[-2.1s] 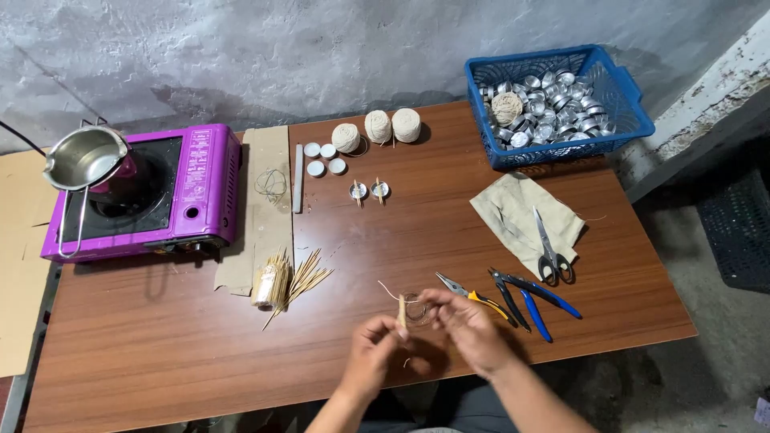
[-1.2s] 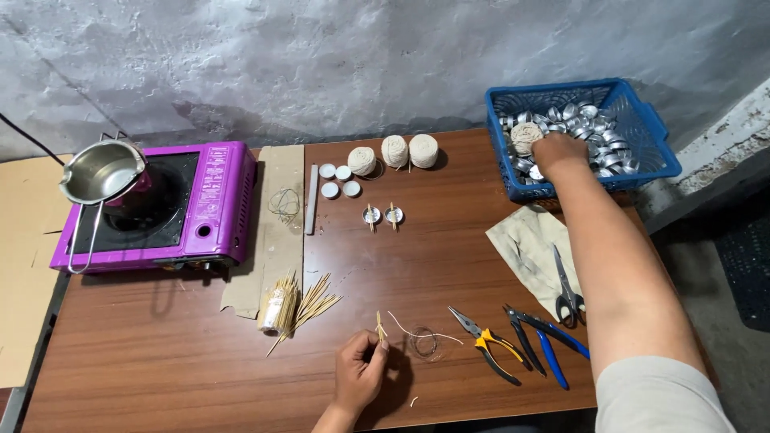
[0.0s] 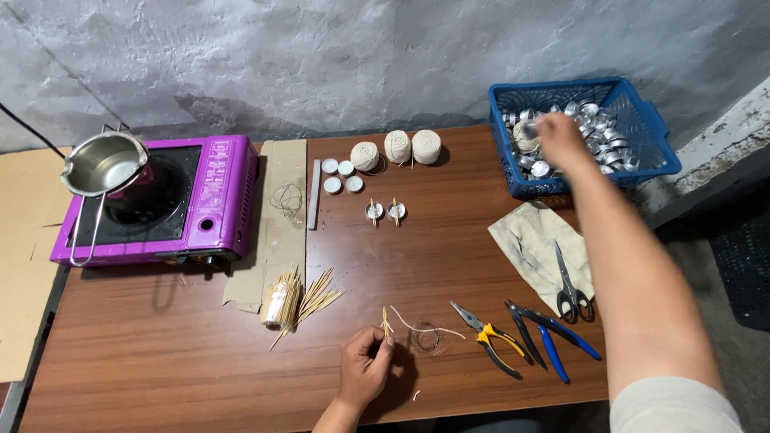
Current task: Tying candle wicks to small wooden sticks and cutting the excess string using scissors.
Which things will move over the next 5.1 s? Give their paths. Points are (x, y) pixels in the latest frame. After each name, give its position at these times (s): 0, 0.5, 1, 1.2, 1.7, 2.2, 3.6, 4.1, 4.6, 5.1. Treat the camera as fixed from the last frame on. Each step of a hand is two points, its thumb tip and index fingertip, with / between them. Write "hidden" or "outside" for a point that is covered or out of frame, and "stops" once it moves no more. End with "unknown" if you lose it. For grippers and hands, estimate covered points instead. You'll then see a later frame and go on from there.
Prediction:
small wooden sticks with wick: (385, 322) (385, 323) (384, 323) (381, 320) (391, 319) (418, 221) (417, 213) stops
aluminium tealight cup: (531, 130) (417, 209) stops
thin dark wire coil: (427, 338) (427, 338) (427, 338) (427, 338) (410, 405) hidden hidden hidden hidden hidden
left hand: (389, 337)/(386, 351) (389, 337)/(386, 352) (388, 338)/(385, 351) (389, 334)/(388, 346) (395, 338)/(395, 345) (397, 336)/(398, 338) (392, 333)/(392, 338) (393, 341)/(393, 347) (394, 342)/(393, 349) (407, 342)/(406, 323)
right hand: (541, 121)/(533, 127) (417, 220)/(415, 207) (412, 219)/(417, 194) (416, 226)/(424, 194) (393, 328)/(387, 331) (423, 225)/(416, 234) outside unknown

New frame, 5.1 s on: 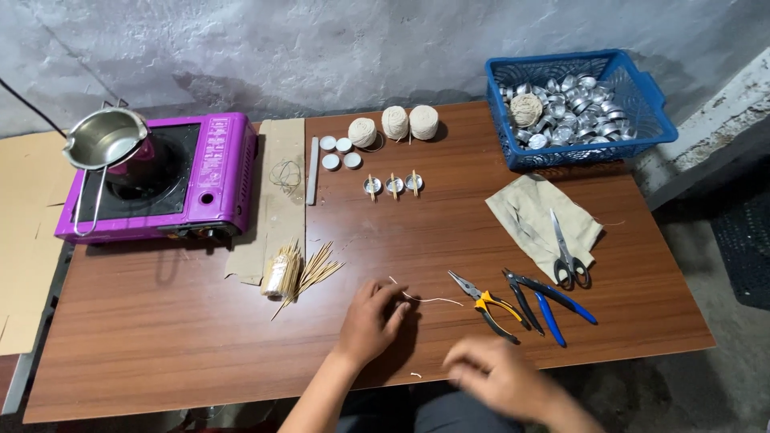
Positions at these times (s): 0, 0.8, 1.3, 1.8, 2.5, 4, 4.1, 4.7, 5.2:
length of white wick string: (423, 301) (429, 297) (420, 298) (412, 295) (389, 278) (394, 276) (386, 274) (389, 268) (390, 262)
left hand: (406, 306)/(405, 287) (402, 289)/(402, 289) (399, 287)/(394, 286) (383, 278)/(380, 266) (358, 269)/(354, 266) (378, 279)/(381, 272) (380, 276)/(380, 269) (360, 264)/(361, 261) (360, 261)/(356, 260)
right hand: (449, 371)/(447, 370) (475, 296)/(480, 275) (441, 310)/(442, 304) (396, 419)/(383, 379) (388, 354)/(420, 298) (408, 297)/(403, 266) (394, 281)/(387, 257) (407, 256)/(402, 256) (408, 248)/(406, 248)

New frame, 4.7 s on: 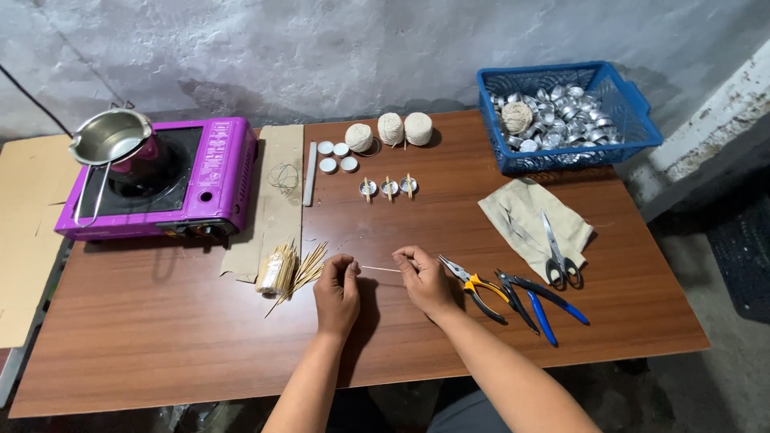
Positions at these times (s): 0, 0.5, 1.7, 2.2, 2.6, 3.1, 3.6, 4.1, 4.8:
length of white wick string: (380, 268) (381, 263) (387, 265) (388, 267) (391, 268) (381, 234) (385, 232) (385, 235) (394, 235)
pair of thin wooden sticks: hidden hidden hidden (361, 245) (370, 226) (372, 228) (384, 226) (382, 230) (383, 236)
left hand: (352, 264)/(352, 260) (351, 261)/(347, 260) (316, 270)/(309, 270) (351, 252)/(352, 252) (379, 231)/(381, 228) (375, 230)/(374, 222) (384, 228)/(384, 224) (385, 233)/(385, 229) (381, 238)/(383, 232)
right hand: (398, 256)/(393, 256) (399, 249)/(398, 249) (401, 251)/(390, 247) (402, 251)/(394, 245) (405, 252)/(395, 244) (392, 233)/(386, 224) (386, 234)/(383, 233) (388, 238)/(382, 234) (402, 230)/(396, 221)

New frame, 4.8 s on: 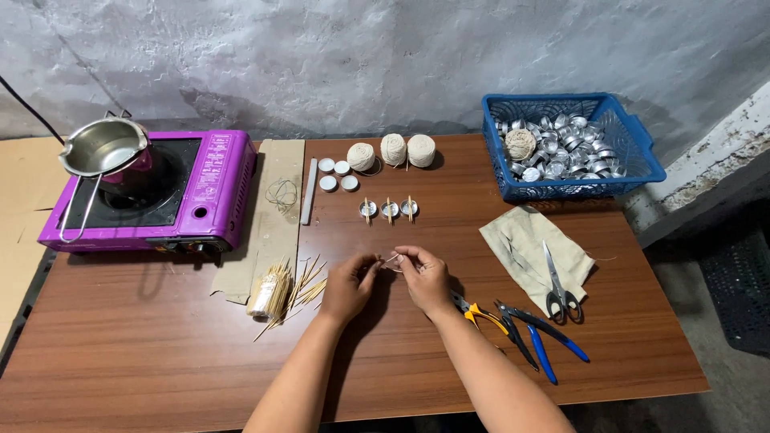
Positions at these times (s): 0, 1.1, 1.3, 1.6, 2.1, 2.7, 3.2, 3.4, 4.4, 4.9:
pair of thin wooden sticks: (381, 262) (385, 264) (389, 266) (390, 264) (385, 261) (382, 254) (376, 247) (383, 254) (382, 253) (377, 249)
right hand: (401, 257)/(396, 247) (400, 248)/(401, 248) (398, 248)/(399, 248) (396, 251)/(396, 251) (392, 254)/(392, 254) (384, 258)/(384, 261) (404, 252)/(393, 254) (395, 261)/(385, 242) (390, 266)/(383, 263) (394, 264)/(387, 258)

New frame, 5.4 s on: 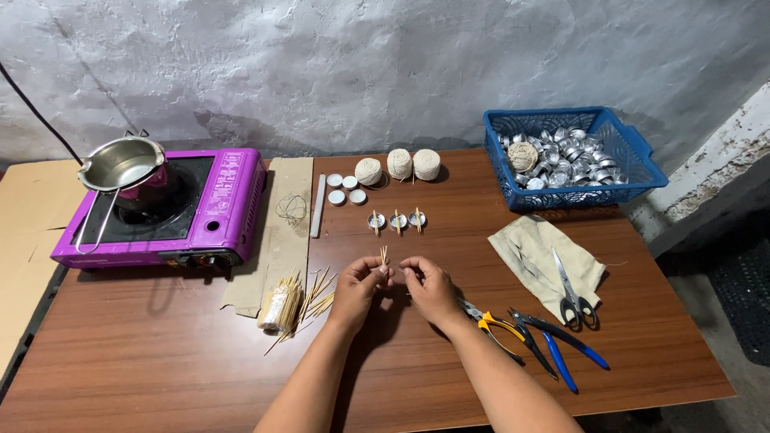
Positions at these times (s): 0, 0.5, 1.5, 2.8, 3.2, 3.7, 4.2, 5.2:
length of white wick string: (393, 274) (395, 276) (404, 289) (413, 294) stops
pair of thin wooden sticks: (384, 259) (384, 260) (398, 271) (407, 275) (406, 276) (396, 264) stops
left hand: (386, 267)/(387, 260) (387, 267)/(388, 260) (400, 278)/(402, 270) (406, 283)/(410, 284) (408, 282)/(411, 285) (395, 271)/(399, 275) stops

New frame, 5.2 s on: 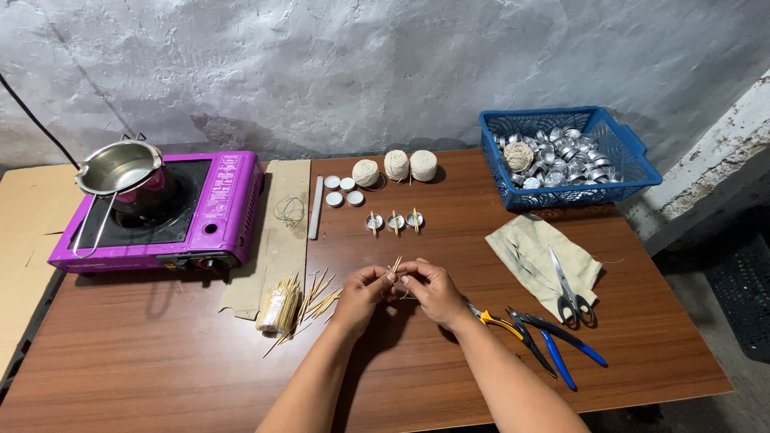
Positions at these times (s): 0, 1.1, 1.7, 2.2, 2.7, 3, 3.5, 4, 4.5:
black-handled scissors: (568, 295) (566, 293) (462, 314) (422, 324) (420, 327) (421, 329) (422, 331) (429, 327) (542, 277)
right hand: (401, 278)/(392, 268) (568, 320)/(575, 288) (454, 342)/(443, 323) (438, 342)/(411, 344) (434, 340)/(408, 345) (433, 342)/(412, 344) (432, 345)/(413, 347) (428, 343)/(415, 337) (550, 294)/(552, 284)

